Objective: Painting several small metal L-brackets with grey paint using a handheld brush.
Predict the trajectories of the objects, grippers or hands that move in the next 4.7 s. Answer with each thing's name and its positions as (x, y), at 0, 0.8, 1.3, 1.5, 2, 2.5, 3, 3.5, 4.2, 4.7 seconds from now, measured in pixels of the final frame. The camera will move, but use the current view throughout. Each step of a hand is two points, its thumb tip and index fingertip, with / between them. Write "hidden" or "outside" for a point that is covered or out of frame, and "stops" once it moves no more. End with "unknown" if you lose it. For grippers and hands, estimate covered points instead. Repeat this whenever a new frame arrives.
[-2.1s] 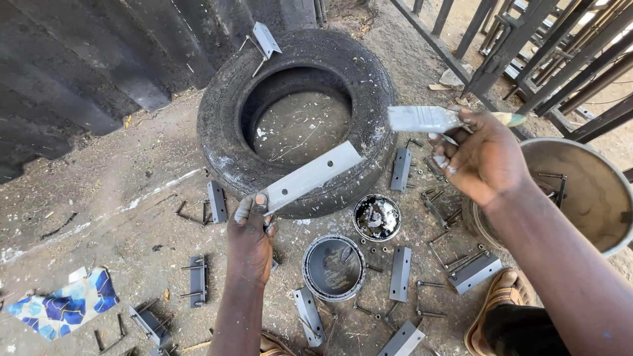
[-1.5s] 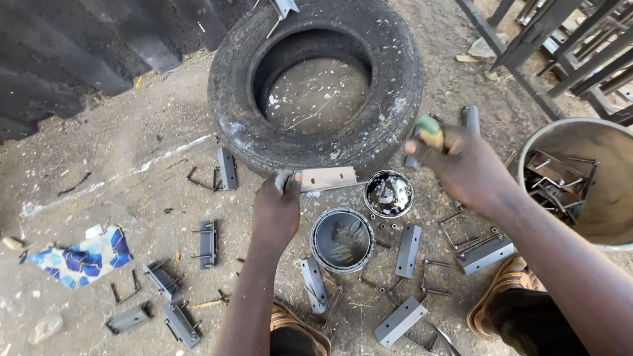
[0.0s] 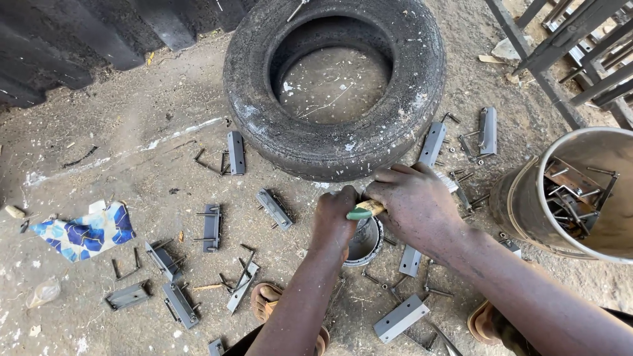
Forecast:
grey metal L-bracket with holes: hidden hidden (364, 192) (369, 184) (360, 167) (321, 160) (322, 194) (325, 176) (335, 183) (347, 172)
paintbrush with green-tipped wooden handle: (381, 206) (379, 204) (446, 146) (426, 142) (421, 142) (447, 140) (402, 263) (382, 262) (471, 186) (460, 180)
flat metal bar with two long bolts: (377, 282) (377, 282) (377, 282) (377, 282) (377, 282) (377, 282) (377, 282) (388, 256) (426, 168) (400, 196)
left hand: (357, 197)/(363, 209) (366, 205)/(369, 199) (335, 190)/(341, 190) (337, 182)/(347, 194) (317, 163)/(325, 171) (269, 161)/(278, 158) (302, 182)/(299, 183) (300, 174)/(303, 183) (297, 185)/(306, 189) (306, 164)/(312, 162)
right hand: (379, 208)/(380, 206) (392, 199)/(392, 196) (451, 110)/(434, 145) (427, 129)/(418, 137) (412, 140)/(406, 128) (436, 153)/(435, 163) (387, 268)/(392, 278) (374, 273)/(373, 273) (439, 180)/(438, 168) (417, 175)/(410, 170)

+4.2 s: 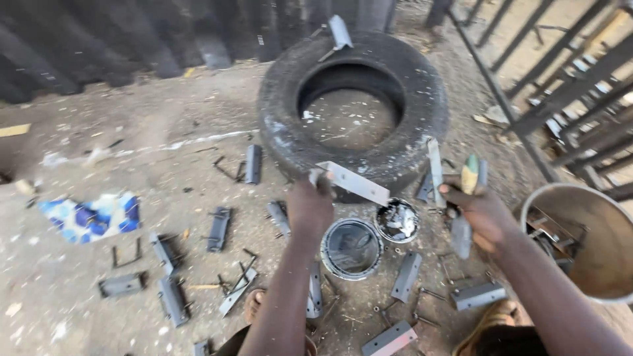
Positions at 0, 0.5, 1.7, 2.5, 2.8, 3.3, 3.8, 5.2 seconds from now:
grey metal L-bracket with holes: (356, 184) (365, 179) (367, 187) (364, 202) (365, 202) (363, 202) (359, 204) (413, 241)
paintbrush with green-tipped wooden handle: (465, 203) (459, 189) (443, 207) (456, 202) (457, 202) (449, 203) (478, 175) (499, 158)
flat metal bar with two long bolts: (435, 173) (422, 176) (410, 173) (447, 166) (451, 166) (441, 168) (505, 115) (566, 92)
left hand: (326, 179)/(329, 187) (332, 167)/(336, 168) (339, 167)/(343, 175) (329, 155)/(334, 158) (330, 156)/(337, 158) (330, 154)/(339, 159) (326, 154)/(334, 157) (378, 182)/(382, 187)
right hand: (440, 195)/(439, 187) (426, 182)/(420, 178) (412, 189)/(409, 199) (411, 172)/(414, 185) (418, 177)/(417, 184) (413, 181)/(412, 194) (471, 144)/(449, 153) (522, 121)/(504, 133)

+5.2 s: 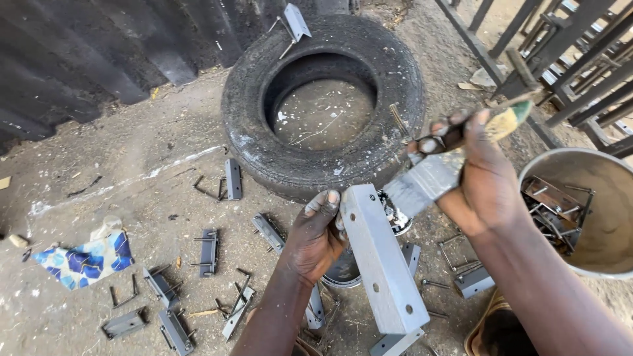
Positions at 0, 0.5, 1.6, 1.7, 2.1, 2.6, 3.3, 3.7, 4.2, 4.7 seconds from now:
grey metal L-bracket with holes: (383, 259) (355, 226) (334, 228) (336, 229) (337, 231) (335, 234) (329, 234) (325, 235) (333, 233) (336, 236)
paintbrush with green-tipped wooden handle: (455, 161) (451, 178) (430, 225) (429, 225) (420, 226) (417, 233) (404, 236) (404, 231) (396, 211) (393, 207)
flat metal bar with two long bolts: (465, 124) (459, 137) (396, 217) (395, 217) (388, 216) (383, 225) (375, 225) (369, 227) (375, 221) (377, 223)
left hand: (336, 198)/(341, 202) (302, 178)/(305, 189) (292, 179)/(296, 187) (294, 178)/(298, 191) (295, 178)/(299, 188) (296, 180)/(298, 192) (295, 180)/(293, 192) (295, 183)/(295, 191) (301, 183)/(308, 192) (302, 186)/(306, 194)
right hand: (475, 113)/(457, 131) (478, 129)/(455, 144) (394, 211)/(382, 205) (392, 206)/(379, 210) (387, 209)/(377, 211) (380, 217)/(380, 218) (379, 220)/(373, 214) (366, 216)/(361, 212) (374, 209)/(375, 187) (376, 217)/(376, 193)

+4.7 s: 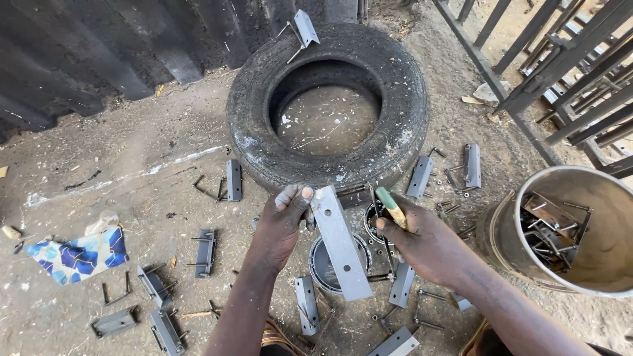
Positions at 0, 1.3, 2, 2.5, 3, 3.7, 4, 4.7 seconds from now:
paintbrush with green-tipped wooden handle: (399, 217) (407, 214) (393, 223) (398, 220) (397, 223) (396, 235) (396, 233) (386, 230)
flat metal bar with two long bolts: (382, 231) (386, 225) (374, 233) (377, 232) (374, 231) (374, 235) (369, 236) (361, 239)
left hand: (308, 191)/(312, 199) (305, 182)/(312, 188) (309, 186)/(308, 198) (306, 185)/(310, 194) (312, 189)/(314, 200) (310, 189)/(314, 197) (309, 191)/(318, 198) (329, 197)/(330, 207)
right hand: (382, 225)/(381, 202) (376, 207)/(375, 174) (365, 219)/(364, 188) (374, 216)/(373, 200) (368, 219)/(367, 203) (370, 215)/(365, 212) (371, 229)/(366, 218) (369, 235)/(367, 219)

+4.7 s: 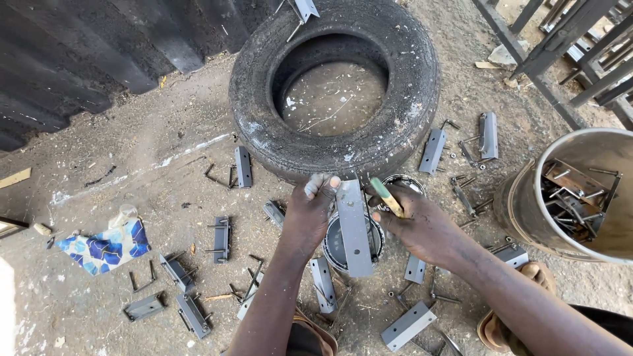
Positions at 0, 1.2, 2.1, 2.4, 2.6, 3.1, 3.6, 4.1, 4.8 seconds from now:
grey metal L-bracket with holes: (354, 227) (357, 235) (346, 231) (346, 230) (350, 234) (346, 223) (339, 195) (339, 196) (358, 209)
paintbrush with green-tipped wooden handle: (396, 209) (401, 214) (403, 215) (403, 214) (402, 215) (421, 202) (440, 271) (458, 259) (435, 216)
flat metal bar with two long bolts: (370, 220) (372, 229) (364, 219) (365, 219) (368, 225) (360, 213) (349, 183) (348, 184) (367, 203)
flat metal bar with two long bolts: (434, 283) (434, 283) (434, 283) (434, 283) (434, 283) (434, 283) hidden hidden (397, 208)
left hand: (334, 178)/(336, 188) (343, 183)/(343, 200) (334, 184)/(337, 183) (331, 183)/(334, 186) (340, 194)/(341, 196) (320, 194)/(323, 197) (308, 169)/(313, 182) (301, 169)/(308, 181) (321, 175)/(326, 175)
right hand: (379, 215)/(376, 198) (366, 215)/(368, 209) (366, 216)/(368, 208) (369, 215)/(368, 208) (368, 218)/(368, 210) (389, 199)/(394, 194) (427, 279)/(439, 283) (451, 258)/(454, 263) (394, 208)/(398, 212)

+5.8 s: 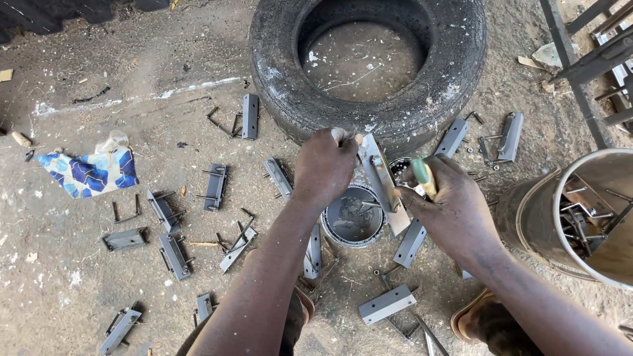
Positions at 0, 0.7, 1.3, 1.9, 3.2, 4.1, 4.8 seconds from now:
grey metal L-bracket with holes: (383, 185) (362, 136) (354, 128) (340, 225) (389, 209) (364, 167) (323, 133)
paintbrush with green-tipped wooden handle: (429, 188) (464, 204) (384, 164) (375, 254) (381, 265) (456, 196) hidden
flat metal bar with two long bolts: hidden hidden hidden hidden (370, 203) (349, 155) (302, 129)
flat metal bar with two long bolts: (386, 183) (365, 134) (351, 119) (340, 218) (391, 205) hidden hidden
left hand: (353, 144)/(354, 157) (311, 122)/(324, 128) (296, 131)/(310, 137) (340, 168)/(331, 179) (403, 212)/(401, 235) (367, 165)/(366, 198) (323, 135)/(330, 165)
right hand: (405, 189)/(405, 183) (448, 183)/(439, 191) (366, 153)/(367, 167) (360, 241)/(354, 257) (375, 236)/(371, 257) (444, 195)/(449, 209) (342, 208)/(344, 213)

